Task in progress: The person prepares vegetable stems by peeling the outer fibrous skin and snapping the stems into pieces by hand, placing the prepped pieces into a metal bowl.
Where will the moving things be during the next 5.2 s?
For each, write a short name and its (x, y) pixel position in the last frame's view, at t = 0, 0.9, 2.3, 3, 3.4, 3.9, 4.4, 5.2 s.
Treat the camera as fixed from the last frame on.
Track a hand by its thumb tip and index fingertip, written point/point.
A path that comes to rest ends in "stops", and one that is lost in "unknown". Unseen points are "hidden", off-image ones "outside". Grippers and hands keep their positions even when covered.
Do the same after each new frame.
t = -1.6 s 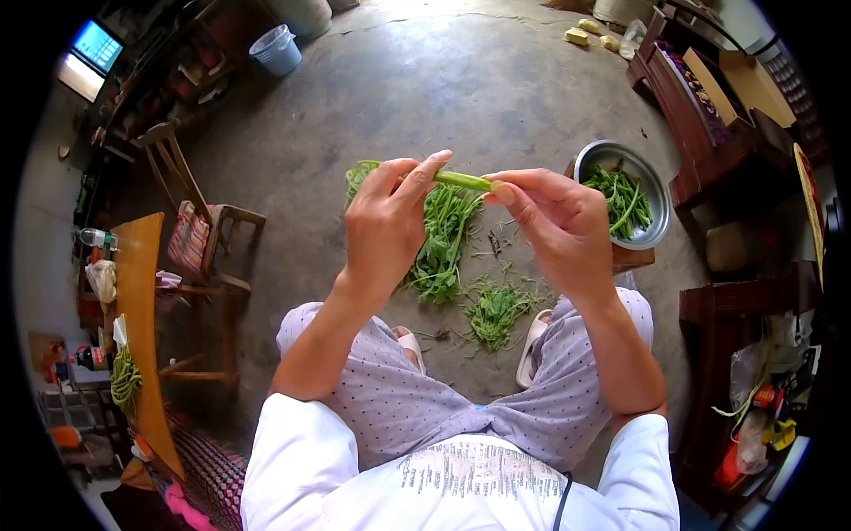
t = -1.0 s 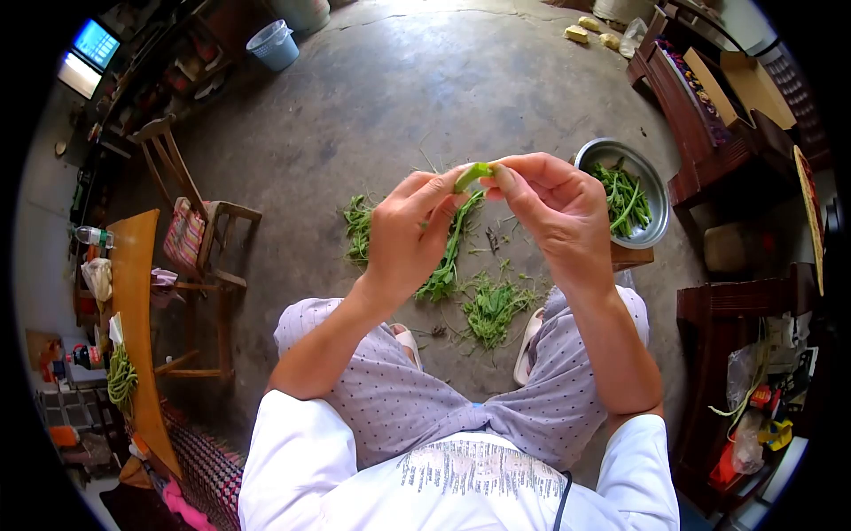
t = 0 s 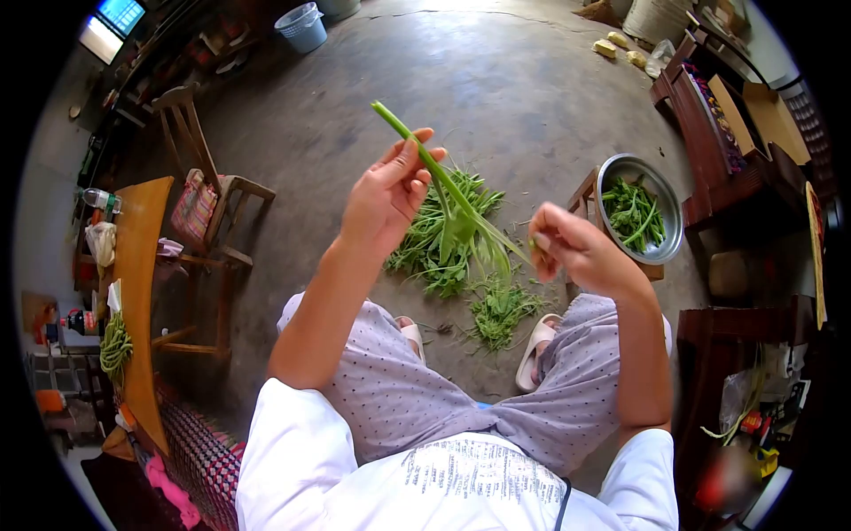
thick green leafy stem: (439, 173) (440, 186) (501, 201) (451, 204) (382, 178) (434, 206) (513, 220) (503, 209)
pale strips of fibrous peel: (512, 247) (521, 257) (528, 260) (503, 238) (519, 261) (511, 265) (544, 243) (533, 186)
left hand: (404, 144)/(426, 135) (438, 181)/(443, 181) (488, 217)/(489, 201) (431, 176)/(442, 170) (339, 146)/(353, 134) (428, 194)/(442, 187) (499, 237)/(506, 230) (494, 226)/(498, 209)
right hand: (539, 242)/(539, 243) (525, 242)/(527, 225) (536, 202)/(519, 206) (528, 216)/(521, 218) (529, 288)/(539, 289) (531, 252)/(551, 265) (551, 205)/(538, 196) (545, 194)/(525, 192)

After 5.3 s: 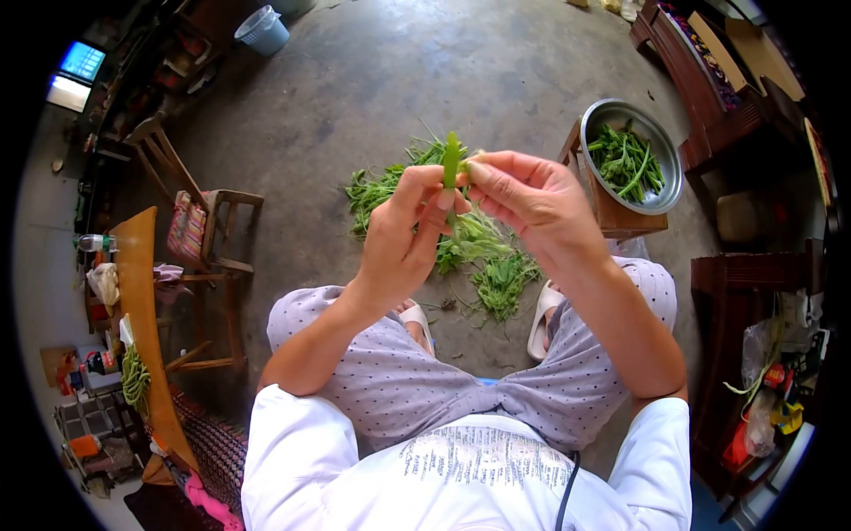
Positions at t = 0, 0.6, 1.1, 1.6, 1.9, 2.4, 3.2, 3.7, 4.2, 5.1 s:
thick green leafy stem: (451, 178) (447, 204) (419, 200) (406, 192) (382, 186) (343, 176) (464, 193) (460, 190) (458, 191) (419, 202)
pale strips of fibrous peel: (479, 223) (468, 164) (469, 209) (484, 228) (503, 238) (546, 257) (525, 235) (506, 231) (488, 222) (503, 205)
left hand: (448, 194)/(455, 180) (429, 177)/(455, 180) (392, 167)/(416, 170) (382, 165)/(404, 170) (349, 157)/(373, 157) (320, 158)/(345, 152) (458, 213)/(463, 204) (454, 216)/(455, 202) (452, 214)/(450, 195) (400, 174)/(420, 176)
right hand: (483, 165)/(464, 165) (483, 164)/(472, 158) (498, 178)/(485, 181) (491, 225)/(492, 228) (514, 244)/(519, 238) (575, 253)/(576, 246) (496, 182)/(491, 169) (488, 181)/(485, 178) (485, 184)/(479, 183) (510, 162)/(497, 159)

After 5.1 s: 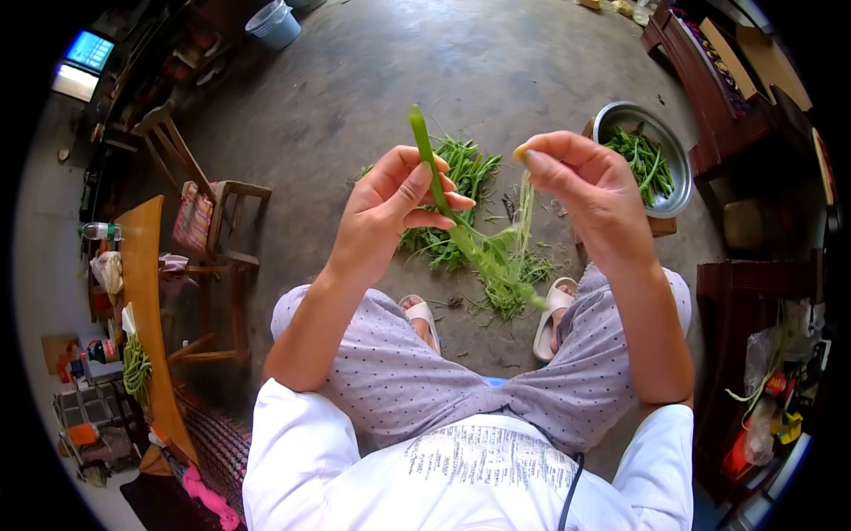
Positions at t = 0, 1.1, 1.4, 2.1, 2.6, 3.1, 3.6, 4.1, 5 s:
thick green leafy stem: (439, 194) (476, 183) (456, 179) (438, 195) (404, 186) (330, 183) (436, 221) (447, 226) (410, 201)
pale strips of fibrous peel: (525, 199) (504, 237) (501, 225) (492, 197) (483, 226) (537, 236) (460, 208) (468, 196) (483, 175)
left hand: (421, 164)/(440, 168) (467, 197)/(476, 187) (448, 178)/(456, 166) (406, 159)/(426, 157) (363, 156)/(380, 149) (289, 164)/(306, 154) (409, 202)/(428, 194) (425, 207)/(437, 199) (378, 189)/(396, 173)
right hand: (535, 155)/(520, 153) (496, 163)/(490, 198) (478, 197)/(491, 220) (520, 158)/(517, 199) (498, 236)/(502, 223) (584, 219)/(583, 214) (467, 219)/(464, 206) (454, 220)/(456, 210) (508, 149)/(494, 156)

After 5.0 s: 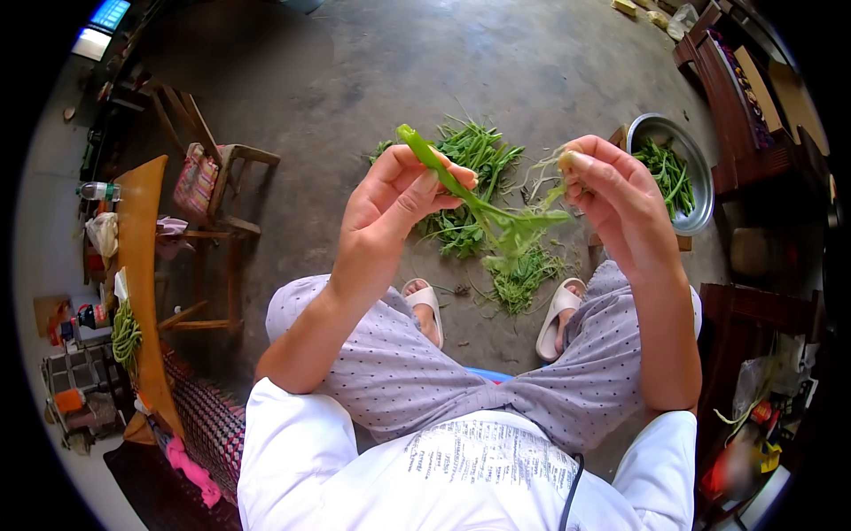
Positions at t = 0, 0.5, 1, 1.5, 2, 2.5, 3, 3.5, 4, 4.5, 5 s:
thick green leafy stem: (460, 191) (470, 189) (472, 196) (465, 183) (271, 134) (203, 158) (234, 170) (326, 163) (477, 198) (498, 192) (505, 180)
pale strips of fibrous peel: (545, 175) (556, 206) (548, 219) (542, 221) (557, 224) (583, 237) (532, 241) hidden hidden hidden hidden
left hand: (427, 173)/(447, 157) (440, 168)/(453, 154) (431, 165)/(452, 153) (441, 168)/(455, 154) (246, 121)/(251, 107) (162, 157)/(164, 148) (194, 148)/(196, 135) (305, 126)/(309, 108) (483, 166)/(474, 148) (512, 173)/(499, 152) (521, 172)/(492, 152)
right hand: (579, 153)/(557, 156) (570, 163)/(556, 166) (546, 180)/(544, 184) (505, 232)/(505, 224) (578, 222)/(580, 219) (617, 244)/(616, 241) (558, 246)/(541, 225) (557, 239)/(539, 219) (509, 228)/(502, 207) (527, 225)/(531, 214) (529, 195)/(521, 191)

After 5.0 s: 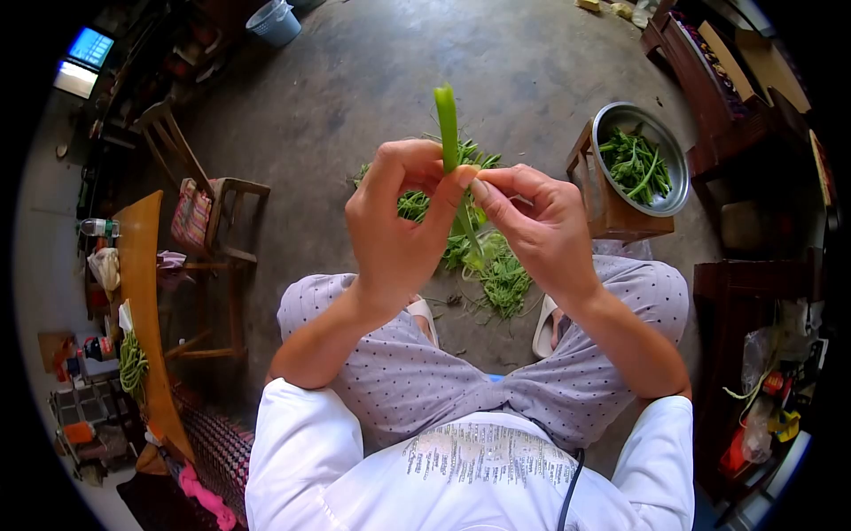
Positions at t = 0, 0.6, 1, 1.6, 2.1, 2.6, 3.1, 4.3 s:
thick green leafy stem: (455, 179) (468, 175) (487, 207) (489, 233) (425, 232) (449, 174) (502, 173) (456, 211)
thin green side shoot: hidden hidden (527, 176) (609, 147) (679, 148) (659, 159) (596, 147) (627, 174)
left hand: (465, 169)/(439, 157) (478, 170)/(456, 160) (494, 198)/(480, 184) (480, 249)/(478, 236) (414, 244)/(413, 234) (479, 181)/(478, 183) (552, 186)/(564, 193) (489, 222)/(492, 235)
right hand: (478, 189)/(473, 187) (496, 157)/(477, 161) (566, 111)/(549, 104) (701, 93)/(690, 75) (775, 136)/(773, 119) (746, 124)/(735, 104) (665, 102)/(647, 85) (768, 139)/(766, 135)

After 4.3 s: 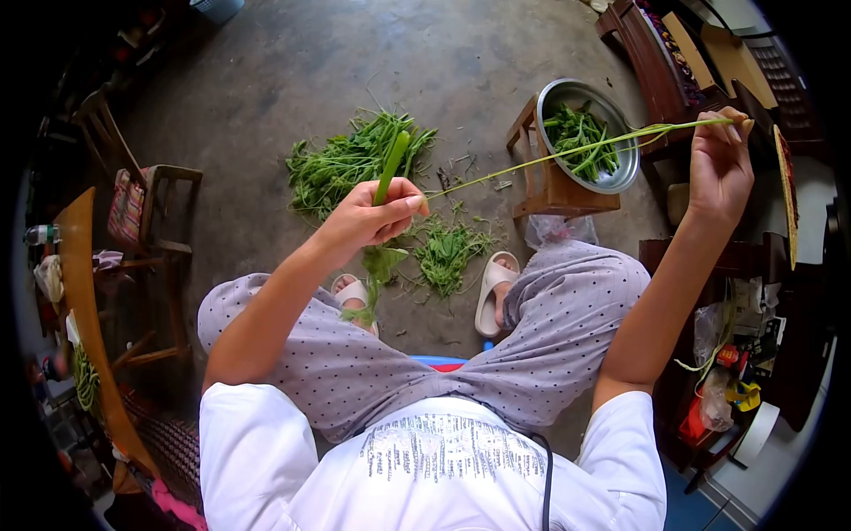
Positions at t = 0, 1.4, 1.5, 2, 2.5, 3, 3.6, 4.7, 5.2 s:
thick green leafy stem: (383, 189) (387, 144) (395, 151) (379, 140) (381, 152) (342, 126) (346, 180) (388, 151) (390, 145)
thin green side shoot: (585, 147) (582, 138) (578, 137) (656, 97) hidden hidden hidden hidden hidden
left hand: (420, 200)/(424, 214) (464, 163)/(459, 154) (473, 169)/(476, 156) (431, 127)/(440, 133) (440, 158)/(442, 135) (374, 93)/(411, 117) (338, 105)/(397, 124) (369, 127)/(381, 123) (393, 141)/(396, 144)
right hand: (746, 126)/(745, 122) (666, 69)/(654, 58) (657, 67)/(645, 57) (805, 138)/(800, 118) (687, 99)/(683, 82) (486, 172)/(483, 177) (373, 214)/(375, 176) (414, 174)/(418, 160) (410, 187)/(408, 154)

